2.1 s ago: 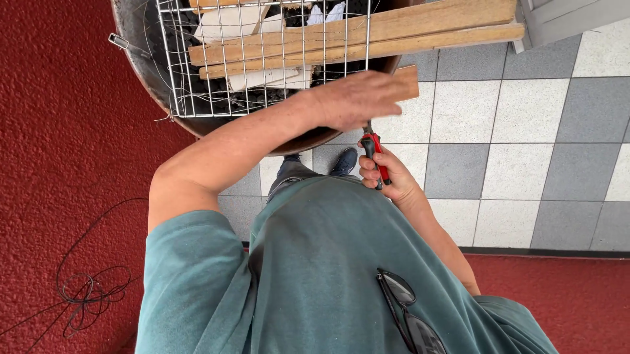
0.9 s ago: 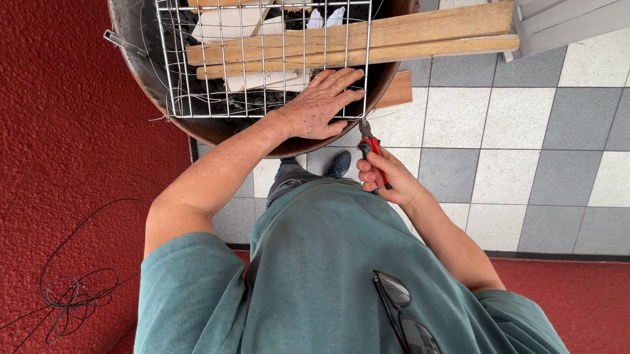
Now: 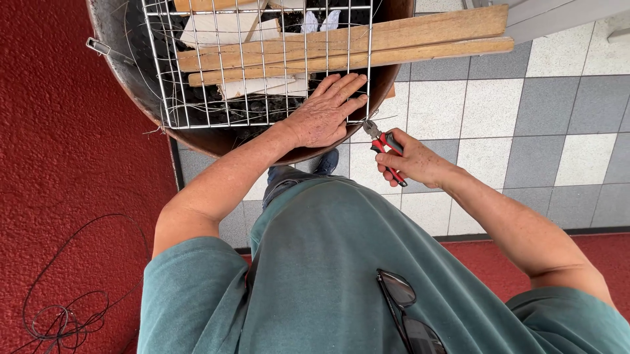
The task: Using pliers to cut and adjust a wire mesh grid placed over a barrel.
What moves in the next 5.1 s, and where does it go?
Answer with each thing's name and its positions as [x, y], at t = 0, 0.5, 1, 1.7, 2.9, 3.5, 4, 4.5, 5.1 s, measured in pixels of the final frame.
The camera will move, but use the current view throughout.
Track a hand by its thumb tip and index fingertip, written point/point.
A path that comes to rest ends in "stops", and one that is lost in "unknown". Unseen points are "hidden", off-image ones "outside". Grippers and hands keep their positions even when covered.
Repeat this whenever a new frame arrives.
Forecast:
red and black cutting pliers: [383, 146] [388, 138] [386, 126] [394, 138] [362, 155] [366, 155] [378, 147] [385, 131] [379, 101]
left hand: [338, 125]/[362, 99] [345, 123]/[372, 111] [348, 123]/[373, 115] [355, 122]/[372, 112] [352, 117]/[363, 115] [367, 145]/[373, 129] [368, 144]/[365, 130] [373, 135]/[364, 126] [366, 111]/[359, 107]
right hand: [374, 155]/[380, 152] [383, 150]/[391, 143] [415, 147]/[403, 126] [397, 140]/[407, 139] [367, 158]/[355, 148] [368, 149]/[356, 140] [372, 152]/[369, 141] [385, 140]/[381, 123] [379, 116]/[374, 100]

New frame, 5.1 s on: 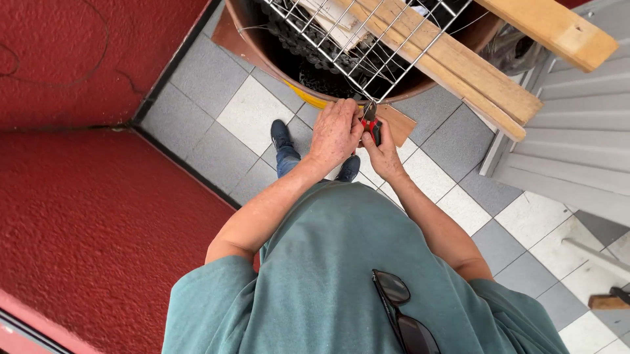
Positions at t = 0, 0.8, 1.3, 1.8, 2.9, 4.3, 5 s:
red and black cutting pliers: [370, 122] [370, 119] [373, 120] [390, 118] [405, 110] [395, 146] [387, 156]
left hand: [357, 123]/[354, 115] [357, 120]/[354, 114] [361, 121]/[359, 115] [358, 128]/[362, 112] [406, 120]/[409, 121] [414, 105]/[420, 105] [402, 119]/[407, 116]
right hand: [363, 134]/[366, 119] [364, 128]/[366, 113] [370, 126]/[365, 113] [385, 123]/[385, 120] [431, 113]/[423, 100] [404, 143]/[381, 140] [392, 149]/[372, 146]

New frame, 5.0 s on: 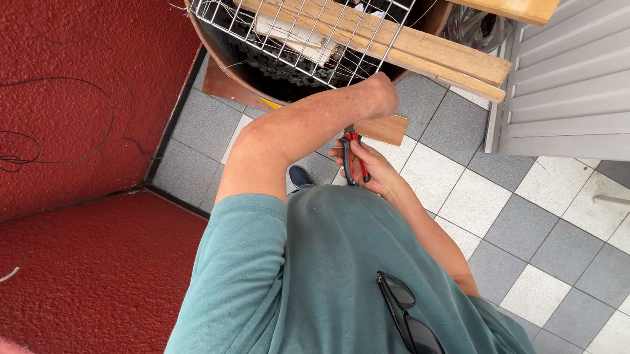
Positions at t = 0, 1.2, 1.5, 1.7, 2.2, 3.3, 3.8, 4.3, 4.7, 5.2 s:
red and black cutting pliers: [352, 148] [367, 141] [369, 142] [368, 141] [367, 140] [363, 133] [374, 129] [383, 120] [409, 99] [378, 120]
left hand: [363, 113]/[368, 109] [388, 120]/[396, 118] [387, 122]/[394, 119] [388, 121]/[393, 118] [386, 118]/[392, 116] [319, 94]/[318, 86] [303, 111]/[298, 96] [311, 112]/[307, 94] [315, 117]/[310, 101] [302, 118]/[297, 104]
right hand: [353, 140]/[337, 143] [377, 139]/[359, 126] [381, 140]/[366, 125] [381, 140]/[365, 125] [379, 138]/[363, 125] [368, 130]/[351, 140] [365, 134]/[375, 146] [398, 125]/[403, 117] [414, 132]/[407, 112] [395, 131]/[399, 116]

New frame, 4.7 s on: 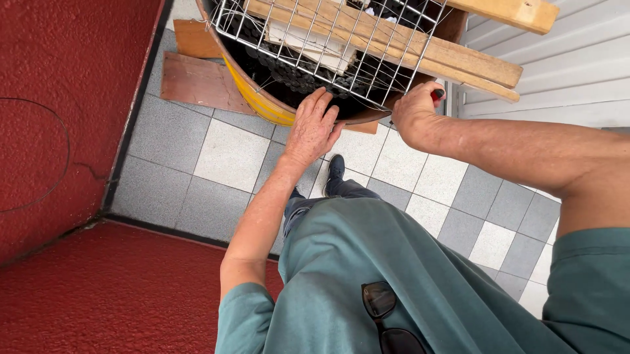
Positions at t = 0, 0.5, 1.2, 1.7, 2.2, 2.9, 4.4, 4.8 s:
red and black cutting pliers: [433, 95] [402, 118] [355, 158] [355, 148] [352, 146] [352, 152] [360, 158] [357, 158]
left hand: [339, 123]/[333, 107] [327, 126]/[321, 113] [343, 118]/[346, 102] [368, 107]/[368, 105] [357, 121]/[361, 115] [361, 126]/[370, 122] [368, 135]/[368, 133] [377, 143]/[377, 138]
right hand: [442, 128]/[430, 107] [422, 129]/[423, 113] [356, 154]/[335, 158] [356, 142]/[339, 140] [353, 142]/[337, 140] [351, 153]/[339, 149] [362, 152]/[345, 158] [365, 150]/[349, 155]

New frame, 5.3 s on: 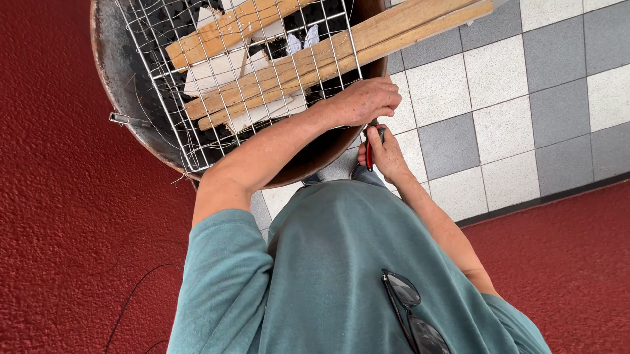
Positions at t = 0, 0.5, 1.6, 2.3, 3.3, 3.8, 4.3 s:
red and black cutting pliers: [372, 141] [367, 139] [371, 115] [393, 91] [357, 58] [360, 45] [374, 49]
left hand: [393, 118]/[383, 111] [362, 129]/[362, 123] [346, 117]/[341, 115] [351, 105]/[346, 106] [352, 92]/[347, 92] [348, 84]/[341, 85] [346, 81]/[340, 82]
right hand: [370, 127]/[366, 135] [359, 127]/[360, 129] [363, 122]/[368, 116] [386, 101]/[393, 74] [360, 69]/[376, 44] [351, 61]/[371, 48] [355, 47]/[386, 59]

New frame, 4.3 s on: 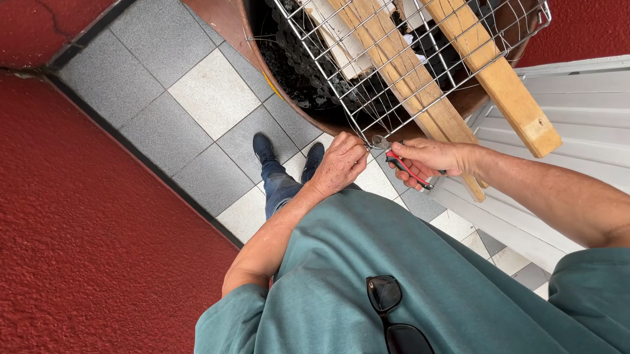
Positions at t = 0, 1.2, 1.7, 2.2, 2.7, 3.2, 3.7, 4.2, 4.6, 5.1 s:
red and black cutting pliers: [400, 158] [383, 170] [395, 186] [384, 147] [371, 144] [386, 148] [382, 184] [384, 167] stops
left hand: [367, 156]/[366, 153] [370, 165]/[369, 160] [365, 168]/[366, 164] [365, 165]/[362, 161] [361, 164]/[361, 159] [350, 165]/[359, 156] [351, 157]/[358, 141] [354, 159]/[355, 143] stops
right hand: [395, 144]/[396, 169] [395, 158]/[373, 173] [398, 169]/[374, 191] [368, 155]/[386, 142] [362, 151]/[378, 141] [369, 158]/[381, 152] [375, 193]/[389, 191] [383, 183]/[395, 169] [390, 179]/[395, 169] [384, 179]/[393, 167]

